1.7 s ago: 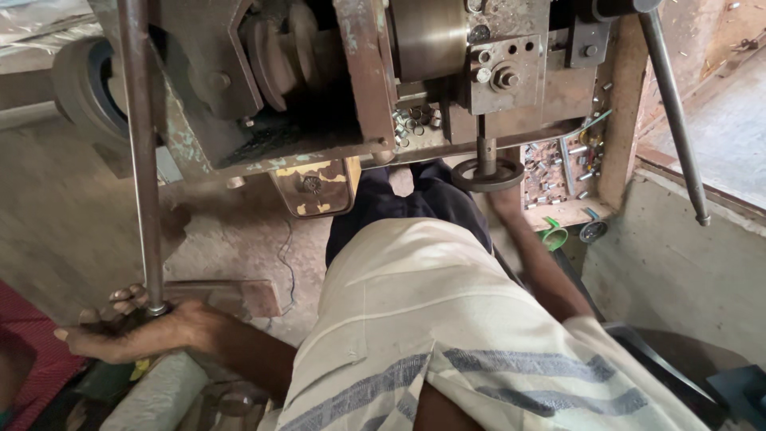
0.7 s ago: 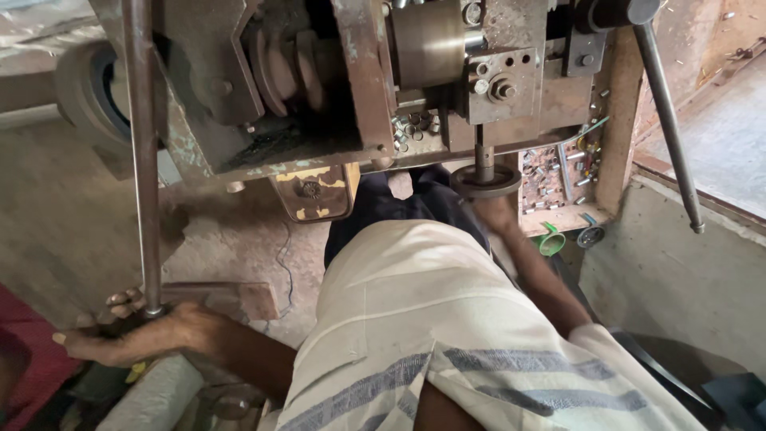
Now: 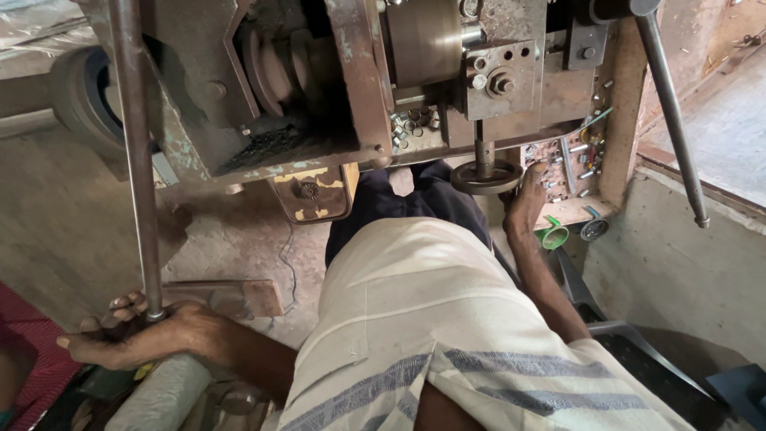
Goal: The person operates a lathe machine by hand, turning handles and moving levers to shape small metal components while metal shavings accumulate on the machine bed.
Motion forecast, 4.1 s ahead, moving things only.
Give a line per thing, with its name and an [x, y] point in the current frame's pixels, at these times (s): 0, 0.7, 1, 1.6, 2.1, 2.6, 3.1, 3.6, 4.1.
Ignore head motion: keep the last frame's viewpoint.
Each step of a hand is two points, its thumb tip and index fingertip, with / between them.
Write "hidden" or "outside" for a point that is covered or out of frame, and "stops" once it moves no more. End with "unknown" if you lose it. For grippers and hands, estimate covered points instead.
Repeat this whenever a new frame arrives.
left hand: [62, 346]/[89, 321] [65, 348]/[93, 324] [84, 347]/[109, 321] [63, 342]/[82, 315] [67, 345]/[80, 317] [69, 346]/[88, 318] [74, 340]/[94, 316] [64, 343]/[84, 316] [61, 342]/[87, 315]
right hand: [543, 167]/[509, 175] [505, 191]/[494, 193] [468, 182]/[462, 177] [480, 185]/[480, 177] [542, 169]/[505, 171] [517, 175]/[495, 191] [493, 192]/[485, 202] [462, 198]/[459, 202] [481, 187]/[472, 203]

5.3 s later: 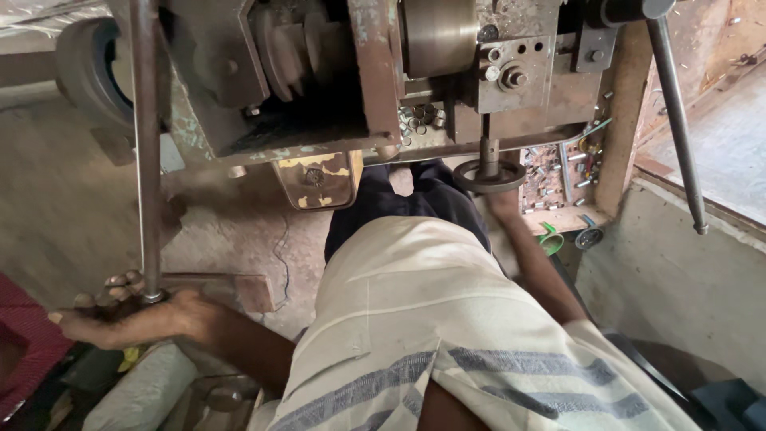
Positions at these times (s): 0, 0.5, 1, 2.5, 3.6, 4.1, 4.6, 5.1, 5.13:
left hand: [59, 325]/[75, 297] [109, 327]/[74, 317] [54, 325]/[80, 300] [55, 329]/[85, 303] [49, 329]/[77, 305] [52, 332]/[74, 303] [50, 326]/[78, 302] [68, 330]/[96, 302] [64, 329]/[93, 302]
right hand: [483, 174]/[478, 175] [481, 182]/[474, 173] [469, 178]/[469, 178] [491, 193]/[480, 199] [518, 172]/[496, 189] [548, 166]/[511, 179] [481, 174]/[471, 178] [474, 179]/[463, 170] [470, 178]/[463, 172]

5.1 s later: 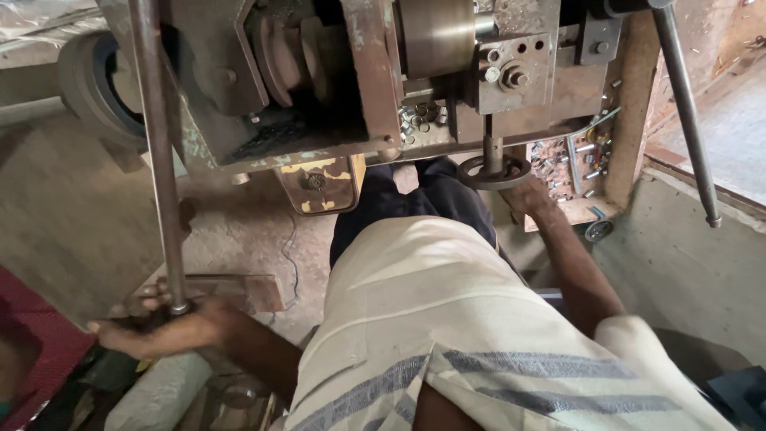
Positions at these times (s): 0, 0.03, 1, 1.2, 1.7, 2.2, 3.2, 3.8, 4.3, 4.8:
left hand: [85, 334]/[112, 306] [81, 333]/[109, 306] [73, 331]/[94, 310] [69, 331]/[95, 311] [76, 333]/[94, 308] [88, 334]/[98, 311] [72, 333]/[99, 313] [74, 338]/[93, 311] [76, 337]/[96, 315] [86, 354]/[102, 317]
right hand: [482, 180]/[470, 171] [478, 178]/[470, 173] [550, 171]/[516, 168] [531, 172]/[526, 169] [480, 183]/[473, 195] [461, 195]/[461, 194] [537, 172]/[511, 170] [554, 166]/[515, 185] [503, 180]/[496, 186] [478, 183]/[471, 181]

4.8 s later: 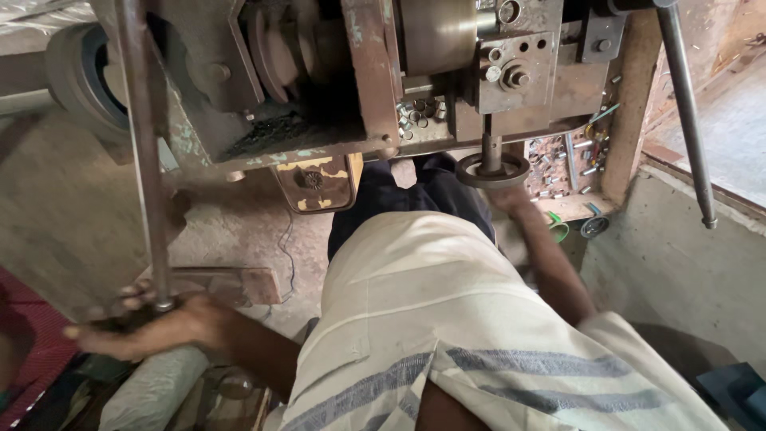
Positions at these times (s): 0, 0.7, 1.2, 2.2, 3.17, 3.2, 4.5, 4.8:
left hand: [76, 352]/[92, 315] [59, 331]/[84, 308] [63, 334]/[88, 309] [90, 332]/[91, 309] [62, 334]/[70, 310] [63, 335]/[68, 310] [93, 331]/[111, 308] [66, 327]/[86, 301]
right hand: [476, 176]/[469, 173] [509, 180]/[493, 186] [555, 163]/[517, 170] [472, 186]/[466, 185] [534, 167]/[504, 169] [538, 166]/[506, 166] [476, 174]/[470, 168] [462, 188]/[460, 181]

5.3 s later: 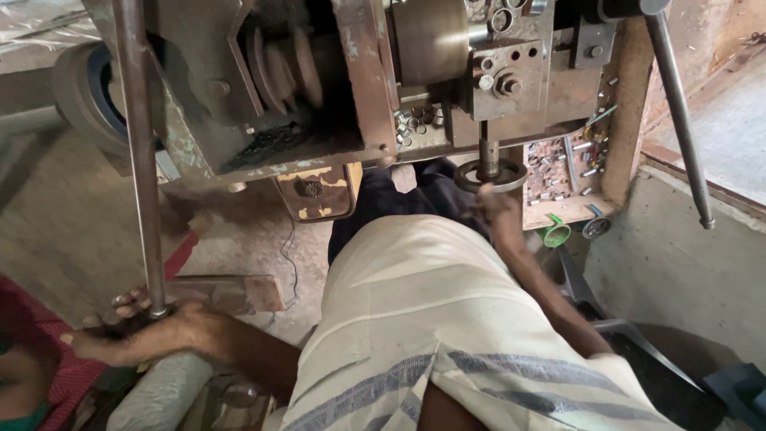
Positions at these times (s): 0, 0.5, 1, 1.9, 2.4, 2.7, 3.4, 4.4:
left hand: [68, 341]/[90, 318] [72, 344]/[73, 322] [70, 341]/[98, 319] [65, 347]/[85, 320] [67, 344]/[75, 321] [66, 344]/[91, 322] [70, 342]/[94, 321] [88, 346]/[90, 322]
right hand: [476, 194]/[471, 203] [550, 167]/[513, 171] [474, 187]/[467, 203] [491, 190]/[476, 197] [518, 176]/[495, 187] [546, 168]/[513, 171] [468, 181]/[464, 190] [454, 189]/[456, 190]

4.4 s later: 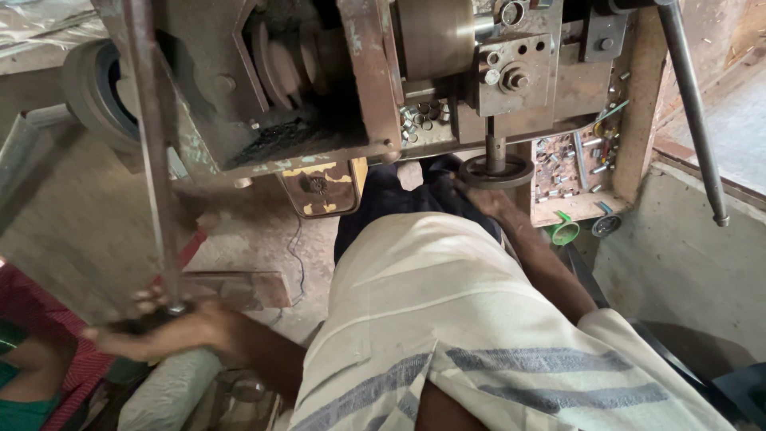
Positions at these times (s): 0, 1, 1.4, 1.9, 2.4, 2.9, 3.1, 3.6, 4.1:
long steel lever: [154, 146] [146, 138] [143, 141] [196, 132] [188, 161] [124, 183] [135, 156] [139, 137] [133, 136]
round metal handwheel: [497, 171] [495, 172] [493, 171] [521, 175] [511, 154] [478, 160] [489, 166] [496, 174] [491, 177]
left hand: [97, 333]/[98, 311] [75, 331]/[102, 310] [76, 333]/[101, 311] [86, 277]/[119, 265] [108, 310]/[126, 287] [82, 386]/[94, 358] [80, 360]/[88, 334] [73, 338]/[97, 314] [67, 340]/[82, 317]
right hand: [460, 184]/[461, 185] [554, 162]/[517, 167] [555, 157]/[519, 182] [523, 178]/[519, 187] [489, 164]/[481, 154] [463, 173]/[464, 163] [499, 171]/[487, 182] [558, 163]/[518, 164] [479, 183]/[473, 202]

